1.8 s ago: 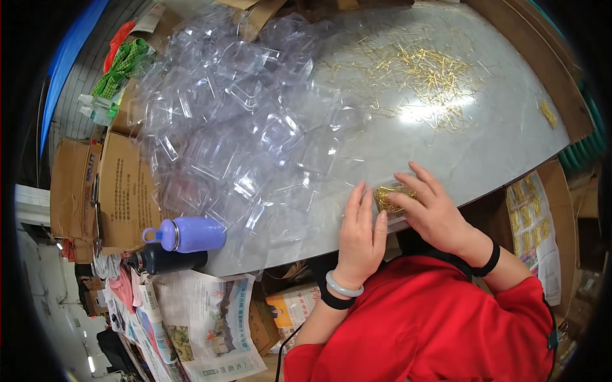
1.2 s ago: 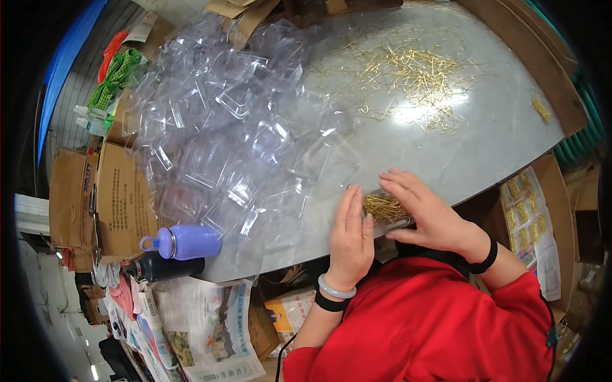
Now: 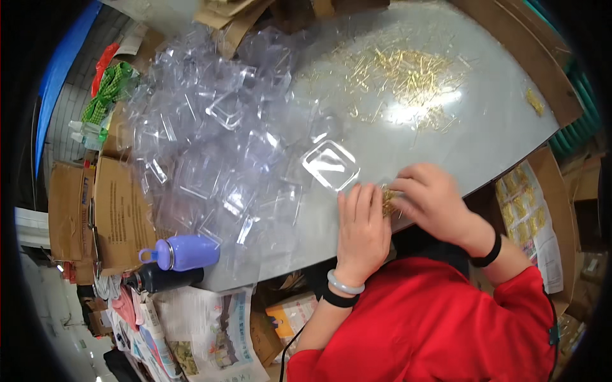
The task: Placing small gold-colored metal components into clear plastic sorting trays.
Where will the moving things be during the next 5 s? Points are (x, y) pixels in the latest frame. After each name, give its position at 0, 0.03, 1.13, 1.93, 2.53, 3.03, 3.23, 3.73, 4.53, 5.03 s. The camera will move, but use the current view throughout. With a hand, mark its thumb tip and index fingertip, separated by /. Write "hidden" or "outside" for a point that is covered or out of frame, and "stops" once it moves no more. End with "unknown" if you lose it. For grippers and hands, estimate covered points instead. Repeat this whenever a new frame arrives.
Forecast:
clear plastic tray of gold hooks: (384, 202) (387, 199) (345, 202) (341, 207) (340, 184) stops
small bunch of gold hooks: hidden hidden (386, 149) (389, 151) (410, 148) (391, 168) (403, 167) (392, 201) (391, 199) (394, 207)
left hand: (385, 217)/(378, 188) (384, 216)/(378, 188) (368, 232)/(364, 216) (349, 218)/(330, 192) (368, 240)/(367, 228) (389, 221)/(373, 198) (389, 222)/(372, 197) (389, 222)/(379, 192) (387, 219)/(384, 188) (385, 218)/(387, 198)
right hand: (399, 205)/(397, 193) (396, 206)/(394, 193) (401, 194)/(398, 156) (383, 208)/(379, 184) (413, 189)/(405, 175) (418, 192)/(410, 180) (419, 188)/(413, 177) (410, 206)/(399, 193) (401, 229)/(394, 200) (407, 197)/(398, 188)

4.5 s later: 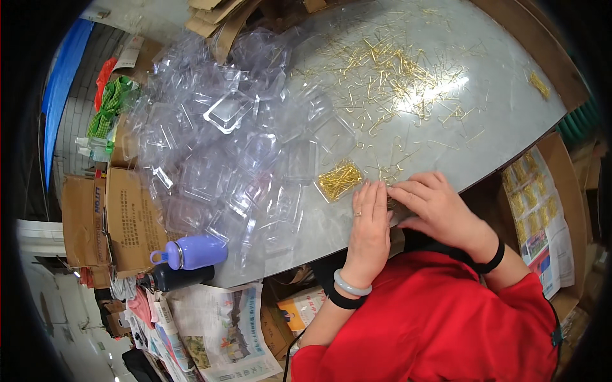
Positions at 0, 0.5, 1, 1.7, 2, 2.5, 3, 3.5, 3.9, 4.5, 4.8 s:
small bunch of gold hooks: (391, 193) (395, 201) (394, 197) (393, 204) (393, 202) (392, 198) (383, 209) (375, 213) (389, 203) (397, 195) (395, 198)
left hand: (389, 213)/(383, 182) (386, 212)/(387, 192) (384, 212)/(388, 195) (391, 215)/(388, 196) (390, 214)/(386, 195) (392, 218)/(381, 191) (380, 214)/(373, 185) (365, 231)/(356, 208) (377, 221)/(371, 196) (379, 217)/(386, 190) (377, 220)/(382, 190)
right hand: (403, 224)/(394, 194) (408, 191)/(398, 181) (413, 169)/(413, 163) (401, 186)/(389, 167) (401, 203)/(394, 175) (407, 210)/(396, 183) (395, 219)/(380, 196) (400, 222)/(386, 197) (413, 203)/(397, 182) (409, 212)/(408, 202) (407, 213)/(398, 185)

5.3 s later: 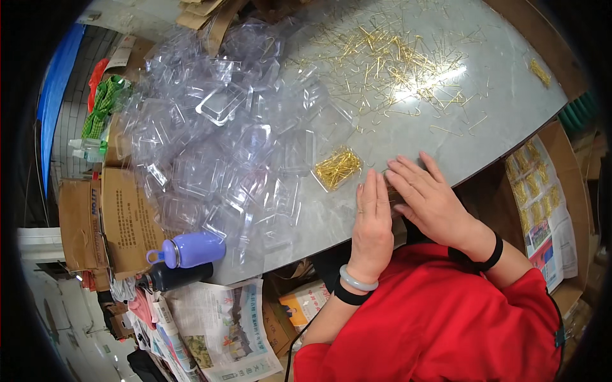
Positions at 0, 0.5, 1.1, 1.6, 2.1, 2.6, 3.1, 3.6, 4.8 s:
clear plastic tray of gold hooks: (338, 167) (338, 167) (338, 173) (384, 259) (386, 240) (382, 223) (373, 188) (382, 177) (384, 175)
small bunch of gold hooks: (391, 189) (381, 200) (380, 197) (379, 193) (385, 233) hidden hidden hidden hidden
left hand: (381, 208)/(379, 174) (325, 212)/(321, 199) (319, 188)/(326, 190) (360, 268)/(366, 270) (375, 248)/(379, 248) (365, 238)/(373, 236) (376, 200)/(357, 171) (383, 193)/(372, 161) (385, 196)/(374, 166)
right hand: (402, 204)/(390, 175) (402, 202)/(391, 185) (397, 217)/(384, 184) (397, 219)/(383, 179) (410, 255)/(391, 225) (400, 241)/(381, 215) (391, 205)/(375, 174) (406, 185)/(401, 158) (409, 186)/(399, 167)

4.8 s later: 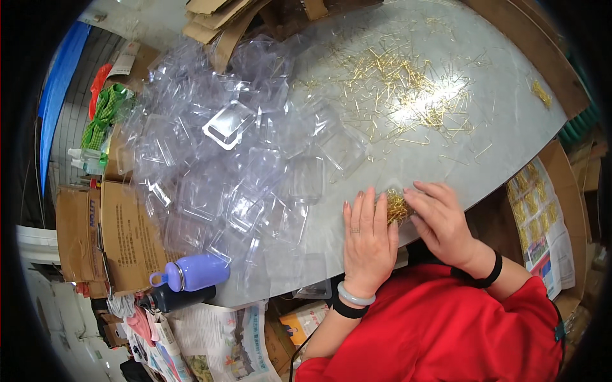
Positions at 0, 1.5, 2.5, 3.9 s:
left hand: (392, 224)/(382, 194) (391, 225)/(380, 198) (383, 230)/(370, 199) (392, 227)/(387, 202)
right hand: (416, 214)/(408, 197) (397, 222)/(391, 194) (408, 223)/(395, 194) (408, 221)/(396, 201)

